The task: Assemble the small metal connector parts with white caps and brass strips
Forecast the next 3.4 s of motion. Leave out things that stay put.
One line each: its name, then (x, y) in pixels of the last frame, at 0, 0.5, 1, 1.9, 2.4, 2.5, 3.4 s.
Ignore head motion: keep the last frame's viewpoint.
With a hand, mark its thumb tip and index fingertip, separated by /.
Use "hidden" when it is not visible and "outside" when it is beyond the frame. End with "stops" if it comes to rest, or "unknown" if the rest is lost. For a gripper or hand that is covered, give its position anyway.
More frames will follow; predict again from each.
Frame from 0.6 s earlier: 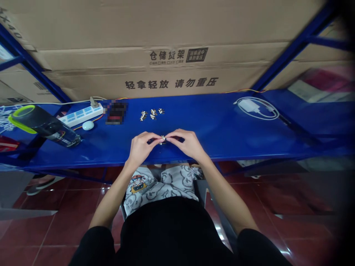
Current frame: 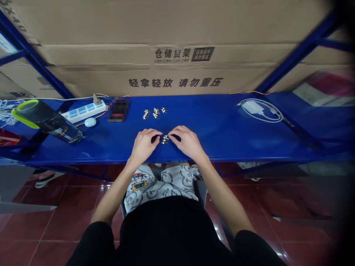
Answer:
left hand: (159, 137)/(163, 135) (162, 137)/(163, 137) (163, 138)/(163, 138) (154, 136)/(156, 130) stops
right hand: (171, 135)/(167, 137) (169, 136)/(167, 138) (170, 135)/(166, 136) (180, 133)/(177, 126) stops

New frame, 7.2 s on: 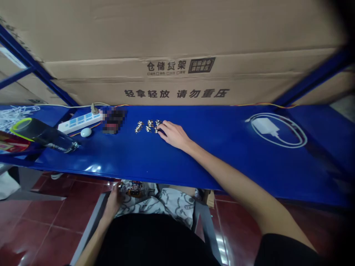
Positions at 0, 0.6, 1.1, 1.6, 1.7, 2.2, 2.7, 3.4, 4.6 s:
left hand: (127, 184)/(129, 180) (145, 205)/(146, 205) (152, 187)/(154, 181) (151, 223)/(153, 215) (152, 226)/(154, 220) (155, 224)/(165, 220) (105, 210)/(111, 211) (149, 135)/(150, 135) (150, 138)/(151, 139)
right hand: (160, 132)/(159, 130) (163, 129)/(159, 125) (178, 123)/(175, 132) (175, 122)/(178, 126) (178, 123)/(183, 127) (182, 119)/(189, 124) (181, 123)/(189, 126) (162, 133)/(160, 130) (163, 135)/(159, 134)

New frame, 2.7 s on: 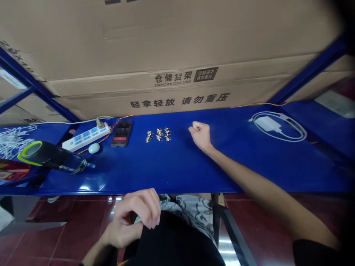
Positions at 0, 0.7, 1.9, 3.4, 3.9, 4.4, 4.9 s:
brass connector pin with white cap: (169, 140) (169, 140) (169, 140) (160, 152) (157, 156) (160, 164) (160, 164)
brass connector pin with white cap: hidden hidden hidden (168, 137) (168, 137) (170, 147) (164, 156)
left hand: (149, 238)/(148, 237) (161, 144)/(161, 143) (162, 147)/(162, 148) (157, 152)/(157, 155) (157, 156)/(156, 156) (161, 160)/(158, 159) (161, 157)/(161, 154)
right hand: (190, 129)/(200, 131) (173, 140)/(170, 138) (174, 142)/(169, 141) (176, 146)/(177, 148) (175, 139)/(170, 136) (172, 147)/(170, 145) (166, 156)/(166, 156)

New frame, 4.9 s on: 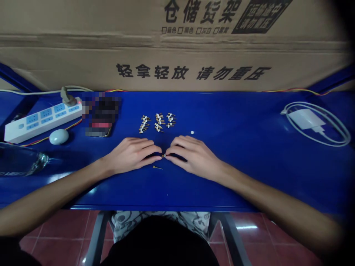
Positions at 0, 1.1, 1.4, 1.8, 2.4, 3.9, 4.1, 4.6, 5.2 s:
brass connector pin with white cap: (164, 156) (158, 158) stops
brass connector pin with white cap: (170, 125) (170, 125) (169, 126) (168, 145) (163, 153) (159, 155) (160, 157) (159, 162) (159, 162)
brass connector pin with white cap: hidden hidden hidden hidden hidden (171, 124) (171, 124) (173, 140) (162, 154)
left hand: (160, 158)/(160, 152) (155, 157)/(154, 157) (157, 160)/(155, 159) (157, 152)/(158, 151) (163, 155)/(162, 153) (156, 155)/(156, 155) (159, 158)/(159, 156) (160, 157)/(159, 159) (160, 155)/(162, 153)
right hand: (168, 156)/(168, 155) (195, 133)/(193, 133) (179, 133)/(171, 125) (174, 150)/(168, 146) (168, 155)/(163, 156) (190, 137)/(186, 134) (177, 139)/(173, 128) (177, 145)/(172, 143) (171, 161)/(162, 156)

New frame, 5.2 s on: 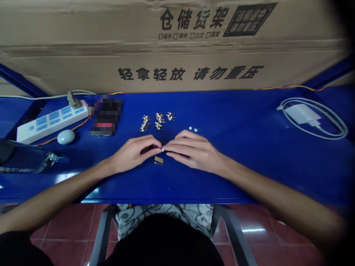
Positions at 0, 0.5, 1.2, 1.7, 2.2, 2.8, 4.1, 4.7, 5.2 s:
brass connector pin with white cap: (163, 149) (161, 150) (162, 154) (162, 161) (161, 160) hidden hidden hidden hidden
brass connector pin with white cap: hidden hidden (170, 120) (170, 120) (172, 131) (162, 151) (162, 160) stops
brass connector pin with white cap: hidden hidden hidden hidden (170, 117) (170, 117) (169, 116) (163, 149) (162, 149)
left hand: (161, 151)/(162, 150) (158, 151)/(158, 152) (160, 153)/(160, 154) (161, 158)/(158, 160) (161, 152)/(160, 154) (162, 153)/(162, 150) (161, 157)/(159, 157) (161, 152)/(161, 148) (158, 151)/(158, 151)
right hand: (170, 155)/(162, 151) (180, 142)/(180, 143) (176, 131)/(173, 125) (176, 131)/(173, 126) (176, 133)/(175, 131) (167, 150)/(167, 150) (175, 128)/(170, 117) (168, 147)/(166, 147) (173, 144)/(171, 146)

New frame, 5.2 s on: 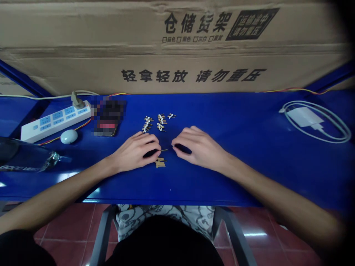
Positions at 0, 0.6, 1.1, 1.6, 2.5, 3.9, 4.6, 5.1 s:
brass connector pin with white cap: (171, 117) (170, 117) (168, 136) (164, 148) (163, 152) stops
brass connector pin with white cap: hidden hidden (172, 115) (172, 115) (172, 115) (161, 142) (163, 148) (164, 148)
left hand: (160, 152)/(159, 152) (161, 153)/(161, 152) (160, 150)/(162, 148) (160, 148)/(160, 147) (160, 151)/(159, 150) (157, 144)/(159, 143) (161, 149)/(161, 148) (161, 148)/(161, 148)
right hand: (175, 146)/(173, 148) (173, 134)/(171, 117) (176, 142)/(171, 138) (168, 152)/(164, 148) (185, 135)/(182, 135) (170, 157)/(158, 147) (173, 152)/(165, 152) (174, 148)/(174, 151)

